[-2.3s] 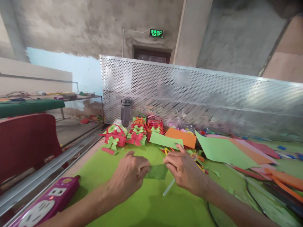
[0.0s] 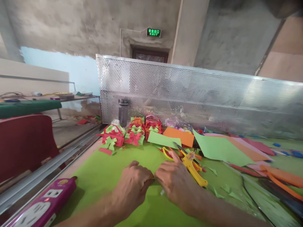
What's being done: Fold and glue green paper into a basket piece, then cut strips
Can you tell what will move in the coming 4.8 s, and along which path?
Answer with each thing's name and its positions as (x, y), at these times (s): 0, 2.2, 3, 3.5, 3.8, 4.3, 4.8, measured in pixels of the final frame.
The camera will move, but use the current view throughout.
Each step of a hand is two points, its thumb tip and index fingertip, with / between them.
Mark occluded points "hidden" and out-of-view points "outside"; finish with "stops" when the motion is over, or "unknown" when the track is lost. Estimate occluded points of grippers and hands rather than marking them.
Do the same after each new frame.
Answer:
folded green paper basket piece: (155, 180) (156, 164) (155, 185) (149, 179) (153, 186) (147, 163) (140, 154)
yellow hot glue gun: (192, 168) (192, 168) (192, 168) (192, 161) (192, 159) (191, 168) (191, 168)
left hand: (154, 175)/(146, 188) (149, 156)/(150, 156) unknown

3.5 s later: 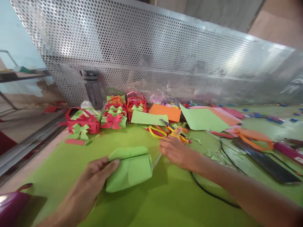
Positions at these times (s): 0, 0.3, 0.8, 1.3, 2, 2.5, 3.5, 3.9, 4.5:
folded green paper basket piece: (130, 169) (135, 175) (129, 149) (120, 140) stops
green paper strip: (150, 119) (150, 119) (150, 119) (149, 120) (142, 216) (134, 207) (123, 190) (121, 189) (119, 190)
left hand: (124, 162)/(123, 166) (130, 164)/(132, 161) (119, 151)/(120, 150) (113, 134)/(102, 122) (125, 195)/(141, 177) (118, 221)/outside (106, 211)/(106, 193) (104, 212)/(101, 200) (103, 211)/(99, 212)

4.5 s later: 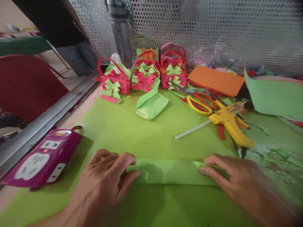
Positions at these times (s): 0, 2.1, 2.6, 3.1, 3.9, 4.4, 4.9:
green paper strip: (168, 172) (173, 172) (172, 168) (171, 172) (173, 170) (178, 182) (171, 174)
left hand: (137, 168)/(134, 167) (149, 200)/(170, 175) unknown
right hand: (202, 164)/(207, 173) (204, 163)/(200, 154) (216, 166)/(207, 154) (213, 173)/(191, 157) (241, 194)/(217, 174) (220, 195)/(199, 170) (211, 192)/(202, 188)

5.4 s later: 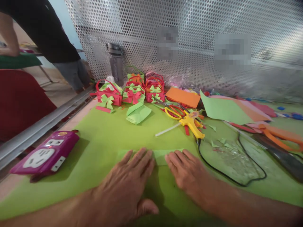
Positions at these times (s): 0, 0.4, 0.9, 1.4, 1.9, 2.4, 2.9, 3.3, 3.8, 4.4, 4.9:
green paper strip: (156, 157) (148, 156) (145, 154) (147, 154) (161, 152) (162, 155) (163, 156) (158, 153) (155, 152) (161, 153) (145, 152)
left hand: (157, 216)/(152, 162) (161, 223)/(153, 162) (157, 223)/(153, 160) (155, 218)/(152, 161) (160, 204)/(161, 160) (162, 157)/(152, 163) (159, 161)/(149, 164) (139, 156)/(131, 159) (120, 151)/(110, 157) (146, 158)/(153, 155) (161, 183)/(161, 155)
right hand: (178, 167)/(171, 166) (162, 161)/(168, 166) (160, 159)/(168, 163) (180, 158)/(190, 162) (182, 156)/(182, 161) (175, 161)/(171, 166) (173, 162)/(171, 166) (173, 162)/(173, 167) (173, 161)/(173, 167) (172, 163)/(173, 159) (169, 162)/(167, 159)

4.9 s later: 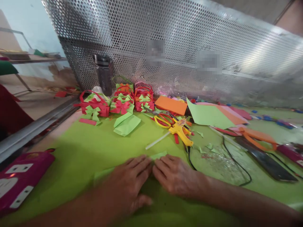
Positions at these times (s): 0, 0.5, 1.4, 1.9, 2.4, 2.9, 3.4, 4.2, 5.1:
green paper strip: (135, 166) (136, 171) (133, 167) (133, 165) (140, 164) (141, 164) (140, 163) (164, 166) (164, 166)
yellow and black utility knife: hidden hidden (192, 116) (182, 119) (196, 156) (196, 160) (198, 164) (195, 165) (195, 168)
left hand: (152, 202)/(151, 168) (150, 206)/(157, 167) (148, 197)/(154, 164) (143, 179)/(150, 168) (137, 173)/(149, 167) (138, 172)/(148, 164) (138, 176)/(149, 167) (151, 188)/(169, 167) (152, 197)/(166, 166)
right hand: (160, 176)/(158, 173) (180, 131)/(179, 136) (196, 121)/(199, 119) (189, 123)/(192, 129) (206, 156)/(198, 151) (208, 159)/(197, 153) (204, 160)/(196, 161) (204, 163)/(193, 160) (203, 168)/(194, 167)

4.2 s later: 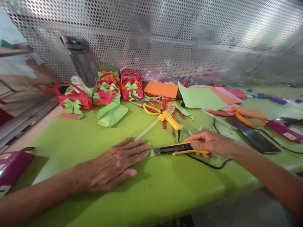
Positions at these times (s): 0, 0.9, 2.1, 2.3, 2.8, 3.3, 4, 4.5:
left hand: (136, 174)/(153, 152) (136, 182)/(151, 153) (143, 190)/(156, 151) (149, 187)/(158, 148) (134, 179)/(147, 148) (134, 187)/(150, 153) (135, 189)/(151, 153) unknown
right hand: (190, 145)/(182, 144) (189, 150)/(182, 150) (188, 147)/(181, 145) (189, 144)/(183, 143) (188, 146)/(183, 146) (190, 148)/(183, 146) (188, 149)/(182, 150) (187, 148)/(182, 151)

